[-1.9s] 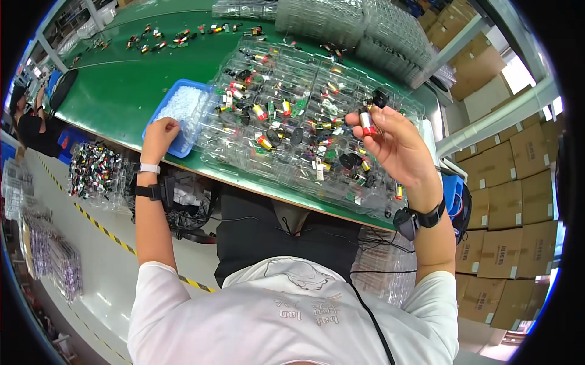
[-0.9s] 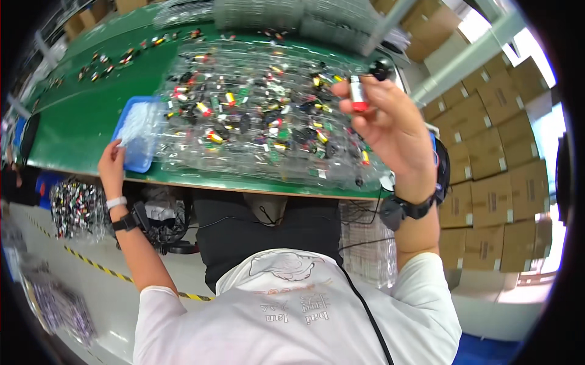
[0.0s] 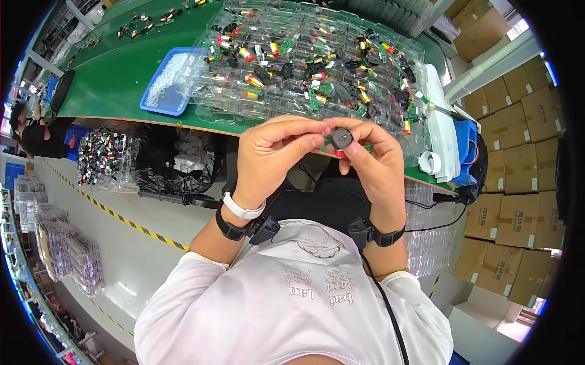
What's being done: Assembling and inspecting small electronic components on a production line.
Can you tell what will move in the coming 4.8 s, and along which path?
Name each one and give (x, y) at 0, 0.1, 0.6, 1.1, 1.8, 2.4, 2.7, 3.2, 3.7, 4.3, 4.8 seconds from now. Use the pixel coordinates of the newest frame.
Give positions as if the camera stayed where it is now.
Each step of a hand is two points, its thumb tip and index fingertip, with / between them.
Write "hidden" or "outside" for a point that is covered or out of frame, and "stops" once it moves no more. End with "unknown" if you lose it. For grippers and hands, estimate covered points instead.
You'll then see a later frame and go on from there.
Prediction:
wired battery and speaker module: (342, 141) (344, 135) (336, 123) (342, 120) (385, 20) hidden hidden hidden hidden hidden hidden
wired battery and speaker module: hidden hidden hidden hidden hidden hidden (295, 70) (334, 41) (348, 41) (348, 48) (316, 56)
left hand: (316, 139)/(322, 124) (320, 139)/(327, 125) (322, 130)/(326, 114) (325, 129)/(328, 115) (276, 128)/(283, 114) (218, 144)/(225, 138) (200, 137)/(206, 131) (159, 107)/(161, 102) (162, 101)/(160, 99) (159, 86)/(158, 85) (313, 67)/(308, 43)
right hand: (350, 141)/(348, 142) (350, 139)/(349, 140) (343, 129)/(342, 130) (349, 122)/(345, 124) (394, 11)/(385, 14) (285, 63)/(286, 60) (289, 62)/(295, 61) (323, 27)/(323, 35) (357, 23)/(344, 28) (364, 32)/(353, 39) (316, 39)/(306, 49)

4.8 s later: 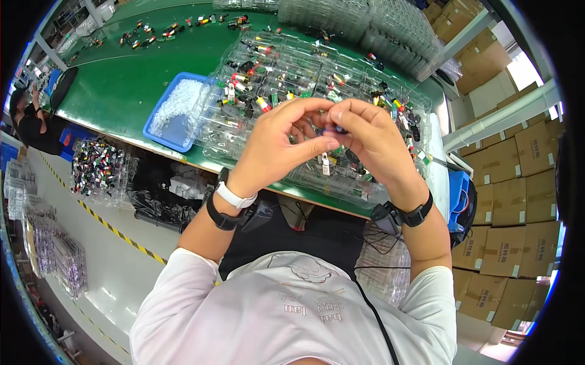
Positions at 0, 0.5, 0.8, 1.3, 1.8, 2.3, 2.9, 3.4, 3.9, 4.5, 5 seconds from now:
wired battery and speaker module: (336, 130) (327, 127) (325, 130) (344, 150) (332, 174) (343, 155) (341, 158) (323, 162) (334, 179) (335, 175) (334, 173)
left hand: (332, 142)/(330, 113) (314, 135)/(316, 118) (312, 133)/(316, 123) (337, 144)/(342, 135) (298, 137)/(303, 123) (175, 121)/(172, 115) (182, 126)/(180, 123) (234, 162)/(234, 150) (288, 167)/(288, 151) (293, 165)/(299, 153) (290, 165)/(297, 154)
right hand: (339, 112)/(327, 119) (339, 117)/(328, 110) (327, 135)/(321, 122) (341, 157)/(326, 141) (334, 131)/(314, 136) (336, 125)/(330, 127) (335, 134)/(331, 137) (307, 162)/(306, 159) (315, 169)/(315, 172) (317, 170)/(320, 174) (316, 177)/(320, 180)

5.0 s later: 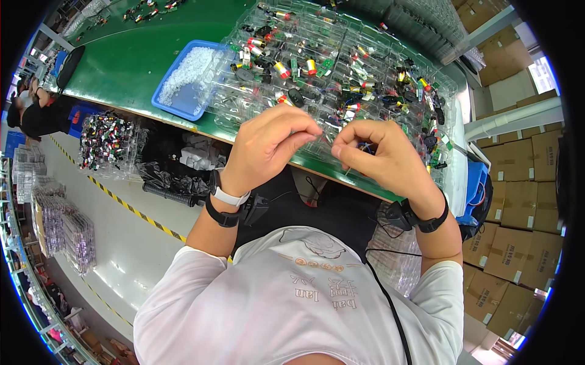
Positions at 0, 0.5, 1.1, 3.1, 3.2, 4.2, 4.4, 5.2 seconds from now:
wired battery and speaker module: (358, 149) (387, 19) hidden hidden hidden hidden hidden hidden
wired battery and speaker module: hidden hidden (323, 87) (416, 104) (417, 110) (386, 157) (391, 160) (375, 152)
left hand: (310, 137)/(318, 124) (264, 135)/(271, 121) (197, 134)/(199, 126) (217, 93)/(221, 85) (240, 97)/(245, 88) (329, 130)/(339, 124) (328, 128)/(339, 119) (346, 142)/(355, 126)
right hand: (338, 151)/(341, 155) (387, 1)/(382, 10) (328, 90)/(323, 79) (399, 62)/(391, 68) (396, 69)/(389, 75) (369, 140)/(367, 145) (372, 140)/(370, 145) (370, 150)/(372, 151)

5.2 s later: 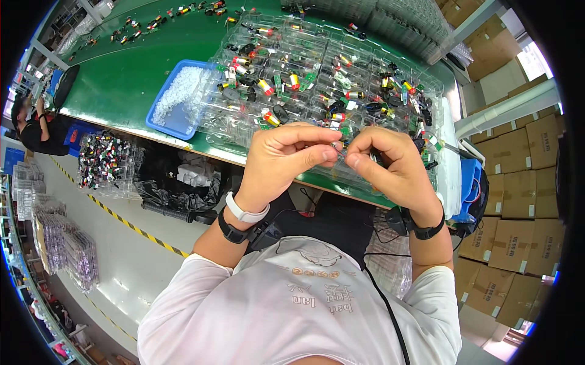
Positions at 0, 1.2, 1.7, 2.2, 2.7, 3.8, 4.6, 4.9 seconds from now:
wired battery and speaker module: (358, 159) (416, 62) (396, 28) hidden hidden hidden hidden hidden
wired battery and speaker module: hidden hidden hidden hidden (265, 125) (309, 77) (335, 160) (339, 156)
left hand: (329, 152)/(337, 136) (274, 141)/(280, 115) (212, 163)/(219, 154) (185, 144)/(189, 137) (179, 122)/(179, 114) (165, 124)/(162, 121) (322, 161)/(328, 146) (322, 163)/(329, 145)
right hand: (353, 158)/(355, 158) (401, 33)/(397, 38) (399, 10)/(389, 16) (420, 20)/(416, 20) (265, 126)/(264, 115) (327, 24)/(322, 25) (342, 165)/(345, 162) (345, 157)/(349, 155)

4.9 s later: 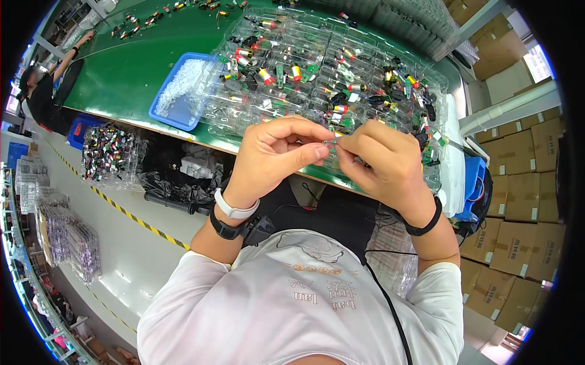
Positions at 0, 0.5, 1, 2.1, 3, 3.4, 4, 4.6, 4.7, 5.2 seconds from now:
wired battery and speaker module: (338, 147) (344, 163) (408, 29) hidden hidden hidden hidden hidden hidden hidden
wired battery and speaker module: (296, 73) (296, 73) (296, 73) (303, 60) (372, 94) (393, 101) (387, 115) (389, 125) (390, 129) (370, 141)
left hand: (321, 154)/(328, 136) (319, 153)/(328, 137) (297, 147)/(306, 124) (223, 150)/(231, 142) (177, 104)/(177, 99) (178, 104)/(177, 105) (166, 104)/(163, 107) (173, 102)/(172, 100) (177, 100)/(176, 98) (187, 108)/(186, 107)
right hand: (344, 149)/(349, 146) (336, 162)/(339, 161) (429, 6)/(417, 6) (305, 64)/(317, 58) (365, 93)/(362, 83) (384, 106)/(383, 92) (379, 128)/(376, 96) (383, 139)/(381, 109) (381, 145)/(380, 114) (362, 156)/(358, 117)

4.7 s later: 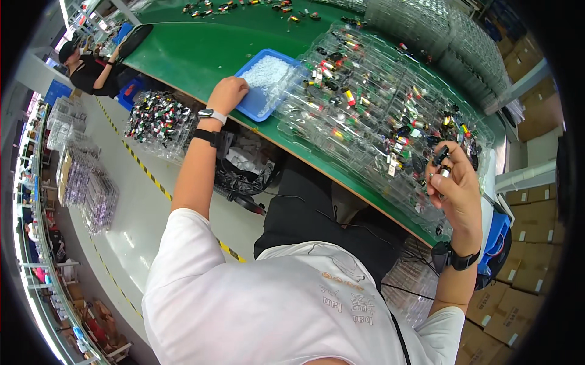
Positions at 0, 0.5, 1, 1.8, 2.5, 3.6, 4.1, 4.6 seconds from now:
wired battery and speaker module: (443, 164) (434, 171) (422, 187) (421, 179) (446, 143) hidden hidden hidden
wired battery and speaker module: hidden hidden hidden hidden hidden (345, 40) (411, 89) (440, 149)
left hand: (246, 90)/(245, 88) (268, 99)/(268, 98) (388, 191)/(398, 184) (390, 183)/(396, 171) (375, 166)/(386, 151) (286, 166)/(293, 161) (239, 94)/(242, 90) (252, 85)/(250, 86)
right hand: (433, 177)/(436, 150) (417, 183)/(419, 149) (399, 199)/(401, 160) (400, 194)/(404, 155) (427, 135)/(423, 137) (344, 39)/(349, 38) (415, 61)/(405, 59) (441, 129)/(430, 133)

